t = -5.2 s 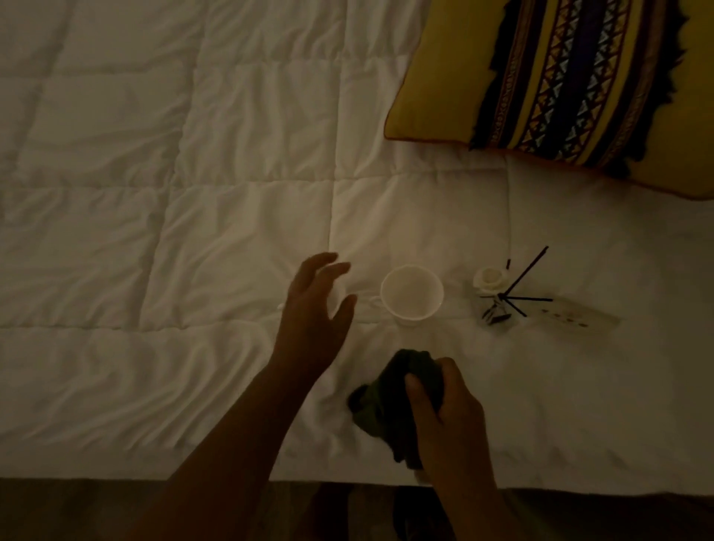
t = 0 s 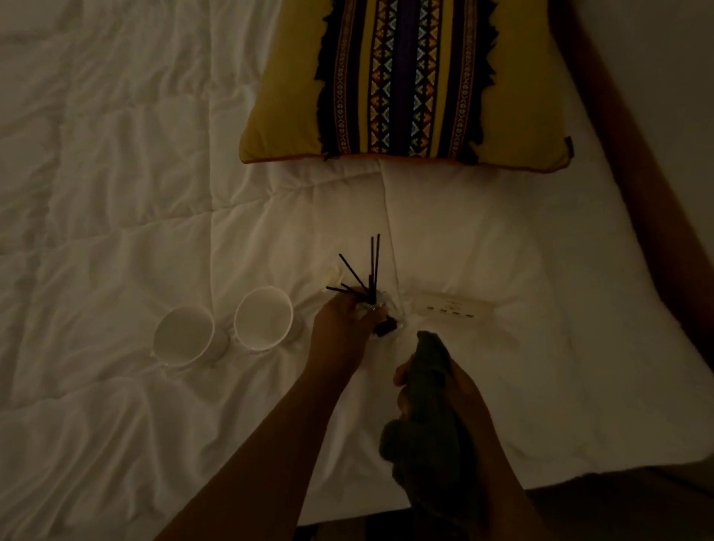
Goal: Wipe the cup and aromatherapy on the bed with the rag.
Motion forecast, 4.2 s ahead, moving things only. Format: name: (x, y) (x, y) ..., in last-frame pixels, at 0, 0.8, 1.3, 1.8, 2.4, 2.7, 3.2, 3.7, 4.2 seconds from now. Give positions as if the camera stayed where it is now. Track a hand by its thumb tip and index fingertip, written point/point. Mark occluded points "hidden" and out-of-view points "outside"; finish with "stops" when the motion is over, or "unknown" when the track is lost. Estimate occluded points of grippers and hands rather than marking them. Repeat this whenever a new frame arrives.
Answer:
dark green rag: (426, 429) (375, 390) (317, 377) (323, 359) (368, 368) (372, 427) (405, 460) (454, 446) (471, 398)
reed diffuser bottle with black sticks: (377, 312) (345, 324) (301, 297) (303, 279) (311, 318) (346, 295) (344, 314) stops
left hand: (381, 306)/(380, 295) (350, 328)/(358, 303) (317, 308)/(322, 286) (319, 277)/(321, 259) (309, 309)/(321, 281) (351, 284)/(348, 270) (345, 321)/(340, 301) (422, 319)/(411, 287) (429, 317)/(434, 315)
right hand: (423, 367)/(408, 362) (355, 270)/(332, 274) (344, 265)/(325, 265) (344, 254)/(329, 248) (370, 275)/(357, 275) (375, 350)/(364, 356) (412, 391)/(408, 383) (484, 383)/(459, 362) (493, 344)/(499, 342)

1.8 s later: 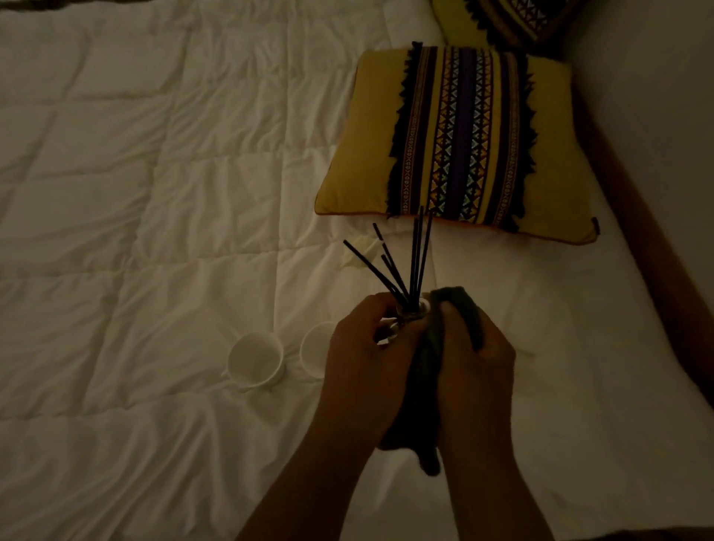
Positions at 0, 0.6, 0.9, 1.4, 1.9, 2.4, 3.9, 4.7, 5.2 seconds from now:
dark green rag: (424, 385) (442, 399) (440, 453) (464, 490) (512, 478) (524, 436) (550, 365) (516, 487) (553, 499)
reed diffuser bottle with black sticks: (408, 319) (418, 350) (419, 335) (397, 352) stops
small white no-smoking sign: (510, 356) (510, 356) (510, 356) (510, 356) (510, 356) (510, 362) (523, 386) (487, 344) (516, 340)
left hand: (421, 319)/(420, 305) (415, 343)/(425, 322) (421, 326)/(421, 314) (397, 359)/(394, 340) (469, 362)/(459, 333) (478, 361)/(482, 359) (492, 378)/(495, 376) (460, 347)/(470, 333) (485, 392)/(495, 384)
right hand: (442, 302)/(433, 297) (446, 320)/(433, 319) (439, 385)/(433, 390) (467, 427)/(464, 419) (540, 422)/(510, 403) (542, 389)/(547, 388) (556, 343)/(564, 350) (551, 432)/(534, 441) (583, 414)/(559, 421)

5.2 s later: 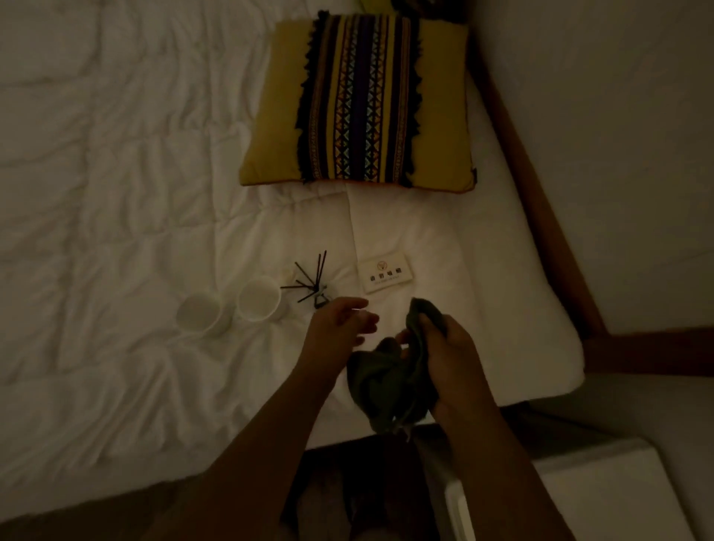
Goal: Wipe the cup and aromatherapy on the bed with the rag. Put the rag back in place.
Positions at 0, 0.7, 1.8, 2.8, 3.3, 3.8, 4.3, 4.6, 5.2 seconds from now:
left hand: (363, 313)/(370, 306) outside unknown
right hand: (417, 315)/(406, 323) outside unknown

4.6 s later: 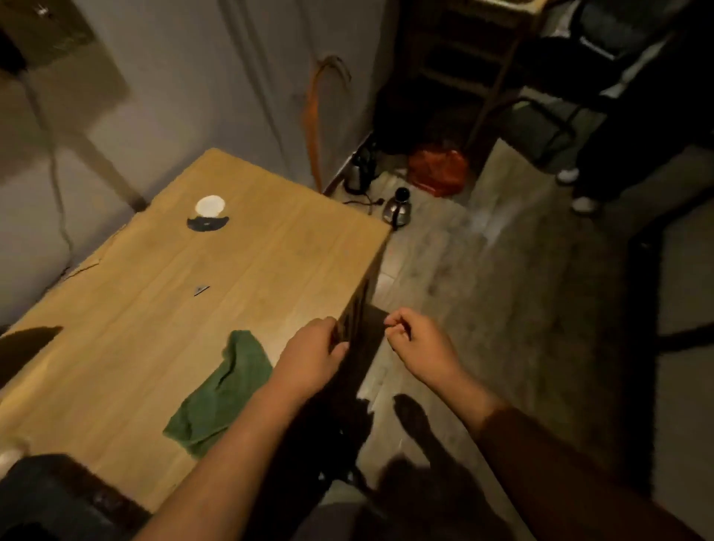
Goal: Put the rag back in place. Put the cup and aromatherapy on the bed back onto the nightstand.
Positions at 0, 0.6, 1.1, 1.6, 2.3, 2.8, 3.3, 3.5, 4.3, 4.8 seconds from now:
left hand: (347, 342)/(341, 335) outside outside unknown
right hand: (390, 329)/(385, 329) outside outside unknown

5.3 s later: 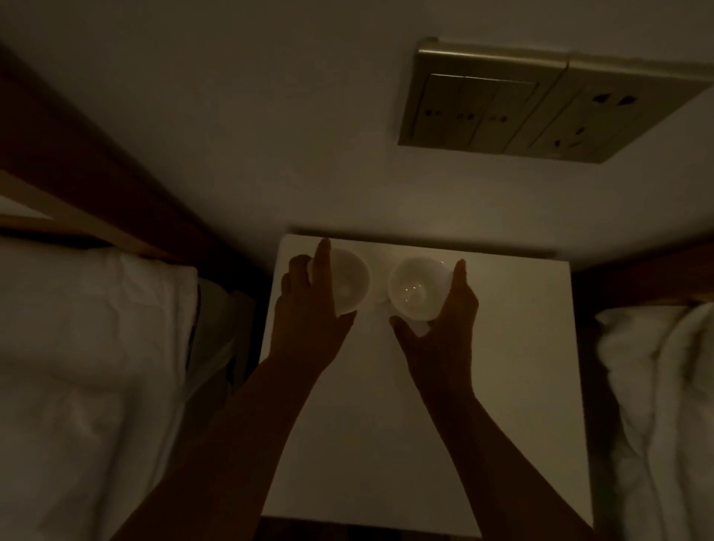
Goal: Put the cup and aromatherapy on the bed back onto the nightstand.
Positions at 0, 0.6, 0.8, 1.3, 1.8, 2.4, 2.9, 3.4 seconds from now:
reed diffuser bottle with black sticks: outside outside outside outside outside (390, 434) (481, 336) (476, 314)
small white no-smoking sign: outside outside outside outside outside (504, 397) (552, 308) (547, 305)
left hand: (358, 310)/(323, 239) (129, 540)/outside outside outside outside (407, 449)/(414, 414) (494, 351)/(489, 323) (476, 342)/(455, 293)
right hand: (381, 310)/(465, 263) (134, 529)/(136, 491) outside outside outside (504, 412)/(532, 415) (554, 320)/(572, 316) (549, 324)/(583, 297)

